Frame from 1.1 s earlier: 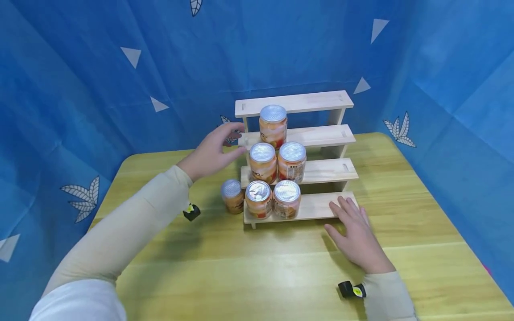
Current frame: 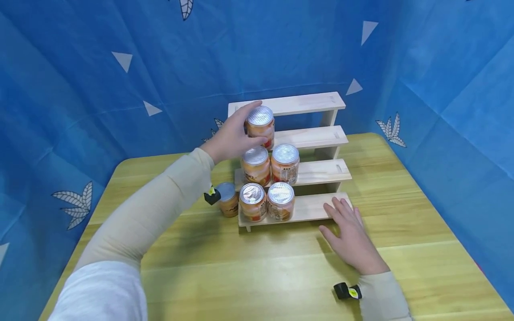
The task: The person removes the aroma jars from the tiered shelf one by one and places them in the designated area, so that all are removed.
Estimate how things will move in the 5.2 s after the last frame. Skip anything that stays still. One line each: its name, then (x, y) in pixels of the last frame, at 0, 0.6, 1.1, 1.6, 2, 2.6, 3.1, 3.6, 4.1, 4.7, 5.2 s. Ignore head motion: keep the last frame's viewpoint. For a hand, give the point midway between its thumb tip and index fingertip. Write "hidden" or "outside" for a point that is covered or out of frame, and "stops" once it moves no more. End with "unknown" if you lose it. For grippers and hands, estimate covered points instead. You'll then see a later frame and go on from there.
orange jar with silver lid: (260, 127) (229, 126) (188, 166) (194, 202) (201, 204) (204, 203) (203, 207) stops
orange jar with silver lid: (256, 166) (256, 166) (256, 166) (256, 166) (256, 166) (256, 166) (256, 166) (257, 165) (256, 165) (249, 166) (236, 167)
left hand: (268, 120) (236, 119) (193, 158) (200, 194) (208, 198) (212, 196) (235, 165) (263, 153) (263, 157) (257, 158) (243, 158)

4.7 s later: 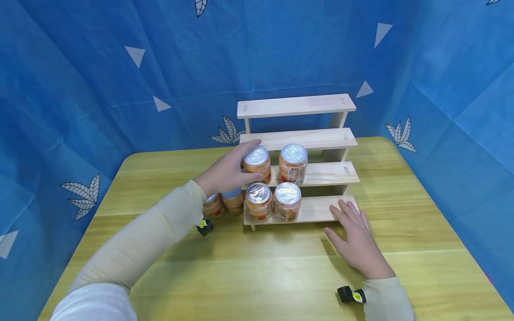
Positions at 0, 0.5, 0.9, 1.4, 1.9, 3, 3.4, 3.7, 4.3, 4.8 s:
orange jar with silver lid: (257, 165) (243, 165) (225, 165) (190, 172) (167, 193) (181, 205) (197, 206) stops
left hand: (264, 157) (250, 157) (233, 157) (199, 162) (176, 183) (194, 188) (231, 168) (257, 160) (297, 155) (301, 157)

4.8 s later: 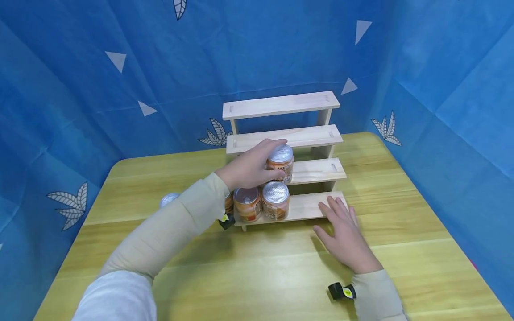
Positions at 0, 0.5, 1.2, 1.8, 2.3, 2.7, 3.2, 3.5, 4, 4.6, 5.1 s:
orange jar with silver lid: (279, 164) (268, 156) (219, 152) (190, 184) (207, 208) (214, 217) (214, 220) (213, 223) (205, 229) stops
left hand: (288, 156) (275, 147) (225, 142) (198, 171) (216, 195) (226, 206) (228, 214) (228, 217) (228, 208) (253, 194) (251, 194)

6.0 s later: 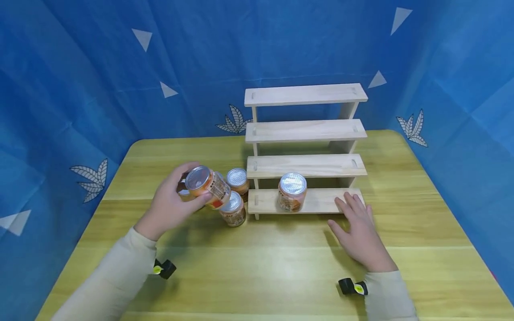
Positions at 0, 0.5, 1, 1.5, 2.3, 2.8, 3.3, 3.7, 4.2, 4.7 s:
orange jar with silver lid: (207, 187) (194, 200) (206, 207) (209, 211) (209, 206) stops
orange jar with silver lid: (292, 193) (292, 193) (292, 193) (292, 193) (292, 193) (294, 193) (282, 198) (241, 202) (201, 209) (162, 211)
left hand: (209, 178) (197, 192) (211, 200) (216, 203) (291, 178) (306, 186) (293, 189) (251, 191) (207, 195) (167, 198)

